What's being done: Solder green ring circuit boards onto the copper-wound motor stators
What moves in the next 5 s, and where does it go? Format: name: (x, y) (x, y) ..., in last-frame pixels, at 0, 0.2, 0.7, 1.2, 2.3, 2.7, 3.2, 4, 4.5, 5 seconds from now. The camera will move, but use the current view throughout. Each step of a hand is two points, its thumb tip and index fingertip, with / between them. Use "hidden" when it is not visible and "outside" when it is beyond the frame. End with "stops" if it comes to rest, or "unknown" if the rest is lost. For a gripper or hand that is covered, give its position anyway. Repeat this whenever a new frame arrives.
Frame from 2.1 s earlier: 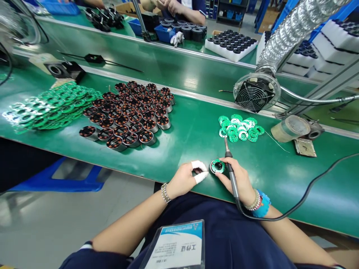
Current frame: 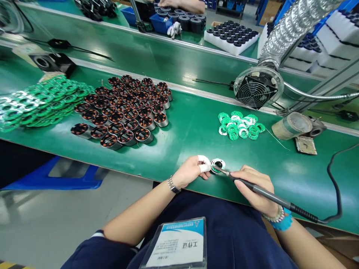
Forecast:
soldering iron: (261, 191) (261, 192) (298, 170) (271, 142) (243, 163) (236, 174) (231, 174) (262, 184) (260, 183) (259, 182)
copper-wound stator with green ring board: (218, 166) (218, 166) (219, 166) (224, 90) (192, 71) stops
copper-wound motor stator: hidden hidden hidden hidden (161, 120) (193, 154) (203, 165) (208, 165) stops
green ring circuit board: hidden hidden hidden (257, 130) (232, 158) (225, 167) stops
left hand: (212, 168)/(211, 169) (212, 168)/(211, 169) (217, 173)/(212, 161) (217, 109)/(213, 92) (167, 129)/(164, 118) (197, 158)/(196, 156) (200, 179)/(202, 152) (206, 172)/(214, 161) stops
right hand: (237, 181)/(229, 177) (239, 182)/(231, 177) (281, 151)/(284, 143) (260, 139)/(264, 131) (235, 163)/(234, 153) (226, 173)/(225, 162) (221, 167)/(218, 162) (245, 176)/(242, 166) (242, 176)/(237, 173) (242, 177)/(237, 173)

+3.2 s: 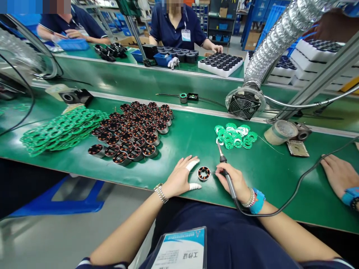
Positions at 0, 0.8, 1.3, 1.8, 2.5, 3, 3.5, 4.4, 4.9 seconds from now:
soldering iron: (229, 179) (258, 185) (256, 185) (255, 184) (257, 185) (250, 183) (247, 176) (227, 173) (228, 171)
copper-wound motor stator: (204, 173) (207, 173) (209, 174) (209, 173) (209, 174) (213, 174) stops
green ring circuit board: (223, 173) (223, 172) (223, 172) (223, 172) (223, 172) (232, 177) (229, 173) (215, 174) (213, 176)
left hand: (201, 187)/(201, 161) (207, 180)/(213, 168) (209, 180)/(214, 169) (209, 180)/(214, 169) (208, 180)/(214, 169) (215, 183)/(216, 168) (219, 185)/(213, 168) (213, 173)/(211, 173) (215, 172)/(211, 173)
right hand: (219, 174)/(216, 169) (242, 180)/(238, 171) (240, 181)/(234, 179) (239, 181)/(235, 178) (241, 180)/(237, 178) (239, 177)/(234, 171) (229, 178)/(230, 163) (213, 186)/(213, 166) (214, 168)/(212, 159)

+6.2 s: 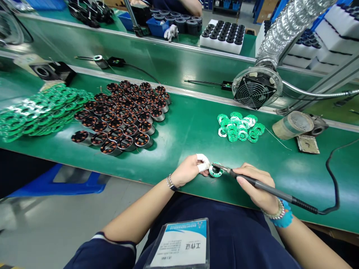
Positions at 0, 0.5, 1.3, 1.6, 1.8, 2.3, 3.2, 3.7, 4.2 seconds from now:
soldering iron: (260, 185) (233, 172) (228, 176) (250, 183) (262, 191) (261, 191) (237, 178) (231, 179) (265, 195)
copper-wound motor stator: (215, 170) (217, 171) (214, 175) (217, 173) (218, 173) (218, 172) (223, 172) stops
left hand: (211, 167)/(209, 167) (207, 170)/(208, 166) (216, 172)/(212, 173) (215, 172)/(210, 173) (214, 172)/(210, 174) (214, 174)/(211, 174) (220, 175)/(218, 175) (220, 174)/(216, 175) (217, 173)/(214, 175)
right hand: (239, 178)/(233, 173) (219, 176)/(216, 163) (219, 170)/(213, 163) (233, 174)/(229, 167) (240, 182)/(233, 177) (239, 184)/(231, 180) (223, 177)/(224, 165) (221, 172)/(216, 168) (243, 186)/(237, 180)

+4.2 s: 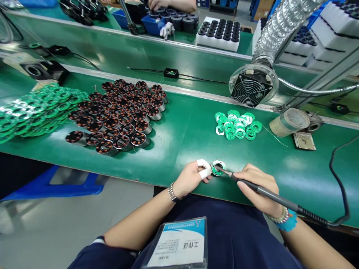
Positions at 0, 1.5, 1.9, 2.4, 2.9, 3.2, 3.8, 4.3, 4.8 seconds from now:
soldering iron: (261, 191) (303, 157) (288, 152) (272, 153) (241, 157) (247, 157) (234, 172) (239, 176) (233, 173)
copper-wound motor stator: (218, 169) (223, 136) (214, 82) (206, 78) stops
green ring circuit board: (218, 168) (226, 134) (216, 79) (208, 75) stops
copper-wound motor stator: hidden hidden hidden hidden hidden hidden (138, 141) (201, 172) (202, 174)
green ring circuit board: hidden hidden hidden (231, 137) (222, 155) (225, 157) (224, 162) (228, 168) hidden
left hand: (214, 171)/(211, 173) (221, 146)/(222, 129) (218, 84)/(208, 73) (229, 143)/(233, 132) (219, 155)/(227, 142) (225, 161)/(227, 157) (153, 146)/(146, 133) (200, 181)/(204, 171) (206, 182)/(205, 168)
right hand: (240, 183)/(233, 177) (290, 142)/(290, 137) (276, 144)/(275, 140) (262, 147)/(261, 141) (235, 153)/(230, 145) (241, 155)/(238, 146) (227, 168)/(224, 159) (229, 173)/(227, 163) (220, 168)/(219, 159)

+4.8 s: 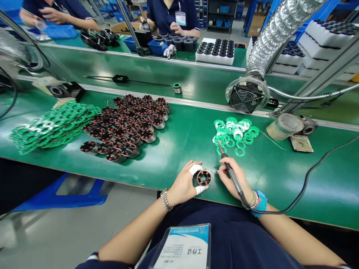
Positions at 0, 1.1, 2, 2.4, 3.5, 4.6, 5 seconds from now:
soldering iron: (232, 176) (238, 179) (234, 183) (230, 185) (262, 180) (255, 184) (255, 176)
copper-wound motor stator: (203, 179) (209, 180) (207, 183) (208, 184) (214, 174) stops
left hand: (207, 186)/(206, 172) (208, 183)/(211, 172) (210, 192)/(211, 175) (210, 191)/(213, 177) (212, 178)/(220, 168) (212, 179)/(219, 168) (218, 182)/(216, 166)
right hand: (220, 172)/(219, 163) (220, 179)/(222, 165) (219, 182)/(217, 170) (220, 180)/(214, 170) (245, 179)/(241, 176) (244, 179)/(238, 173) (239, 170)/(240, 162)

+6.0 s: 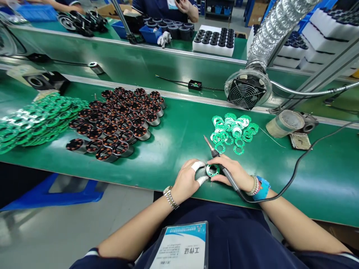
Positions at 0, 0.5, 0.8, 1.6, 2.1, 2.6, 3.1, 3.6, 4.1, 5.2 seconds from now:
soldering iron: (225, 171) (231, 170) (228, 171) (234, 177) (255, 183) (254, 183) (230, 172) (232, 175) (224, 175) (260, 183)
copper-wound motor stator: (210, 171) (211, 171) (211, 173) (213, 171) (213, 170) (213, 170) (213, 171) (216, 170) (213, 171) (217, 170)
left hand: (208, 176)/(207, 167) (215, 170)/(210, 170) (213, 171)/(209, 170) (210, 168)/(207, 167) (210, 168)/(206, 168) (210, 168)/(206, 168) (207, 169)/(206, 165) (216, 172)/(213, 172) stops
right hand: (211, 180)/(209, 164) (213, 174)/(213, 159) (214, 167)/(210, 159) (220, 173)/(216, 165) (233, 177)/(228, 173) (235, 179)/(229, 173) (217, 176)/(213, 163) (220, 174)/(218, 163) (216, 169)/(210, 162) (238, 177)/(232, 174)

